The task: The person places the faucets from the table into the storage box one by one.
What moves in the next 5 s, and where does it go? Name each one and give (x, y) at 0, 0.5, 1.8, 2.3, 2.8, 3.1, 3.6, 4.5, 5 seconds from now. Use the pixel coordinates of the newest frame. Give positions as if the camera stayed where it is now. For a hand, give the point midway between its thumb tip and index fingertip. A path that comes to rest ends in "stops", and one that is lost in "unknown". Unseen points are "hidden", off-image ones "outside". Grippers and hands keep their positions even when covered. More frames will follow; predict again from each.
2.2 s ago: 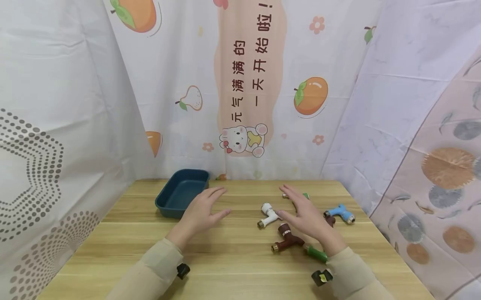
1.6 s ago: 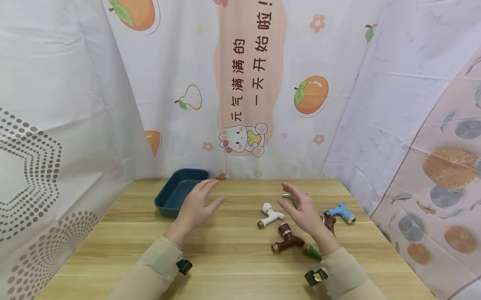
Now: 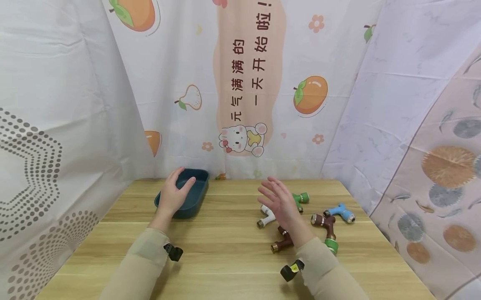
left hand: (186, 173) (179, 173) (163, 178) (161, 181) (159, 187) (159, 189) (154, 191) (157, 193) (163, 194)
right hand: (269, 181) (258, 181) (241, 182) (238, 183) (234, 185) (230, 187) (227, 188) (230, 187) (234, 186)

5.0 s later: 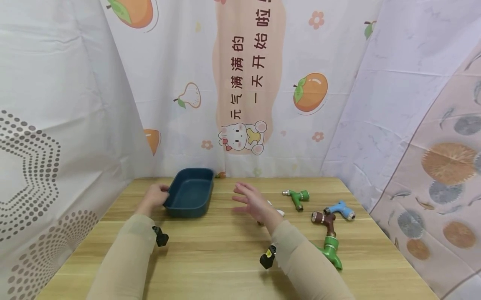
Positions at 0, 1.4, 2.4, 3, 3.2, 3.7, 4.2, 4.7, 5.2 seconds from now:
dark teal storage box: (189, 193) (208, 196) (220, 204) (225, 212) (227, 214) (229, 219) stops
left hand: (163, 193) (183, 199) (195, 207) (200, 214) (201, 215) (203, 219) stops
right hand: (234, 185) (252, 185) (262, 189) (265, 195) (267, 196) (269, 200) stops

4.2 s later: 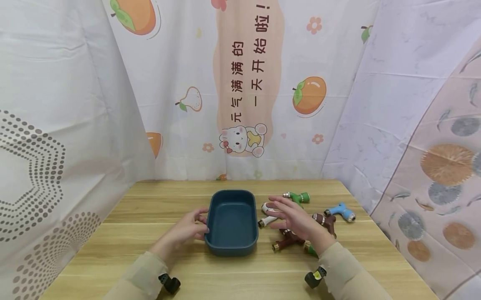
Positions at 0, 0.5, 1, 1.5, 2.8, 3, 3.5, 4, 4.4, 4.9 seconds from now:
right hand: (270, 202) (271, 203) (273, 201) (281, 194) (306, 193) (308, 196) (314, 206) (319, 218) (323, 227) (327, 235)

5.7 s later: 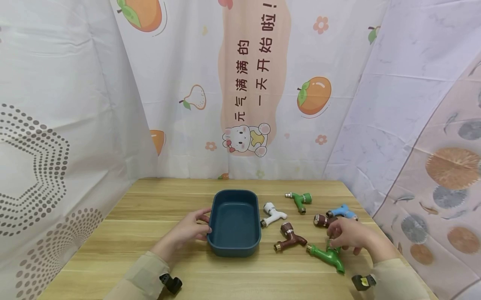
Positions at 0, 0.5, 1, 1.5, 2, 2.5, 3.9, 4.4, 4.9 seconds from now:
green faucet with brass tip: (330, 255) (329, 255) (327, 255) (328, 253) (328, 253) (329, 251) (330, 228) (325, 219) (318, 212)
right hand: (331, 244) (330, 246) (327, 246) (326, 243) (327, 242) (327, 241) (325, 220) (321, 212) (316, 204)

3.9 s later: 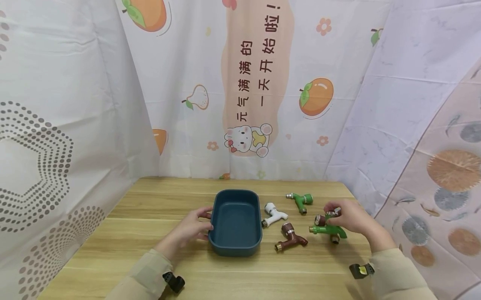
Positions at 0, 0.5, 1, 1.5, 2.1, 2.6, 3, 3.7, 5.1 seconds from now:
green faucet with brass tip: (331, 228) (326, 220) (320, 212) (313, 206) (302, 198) (290, 194) (281, 191) (265, 184) (241, 181)
right hand: (327, 220) (323, 213) (317, 205) (312, 198) (302, 191) (289, 187) (279, 184) (264, 177) (239, 173)

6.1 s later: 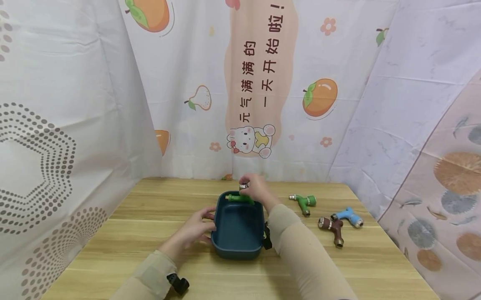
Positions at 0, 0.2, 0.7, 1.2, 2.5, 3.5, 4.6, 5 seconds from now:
green faucet with brass tip: (242, 197) (243, 197) (242, 205) (243, 209) stops
right hand: (237, 190) (237, 190) (238, 189) (242, 185) (257, 180) (276, 190) (286, 208) (288, 215)

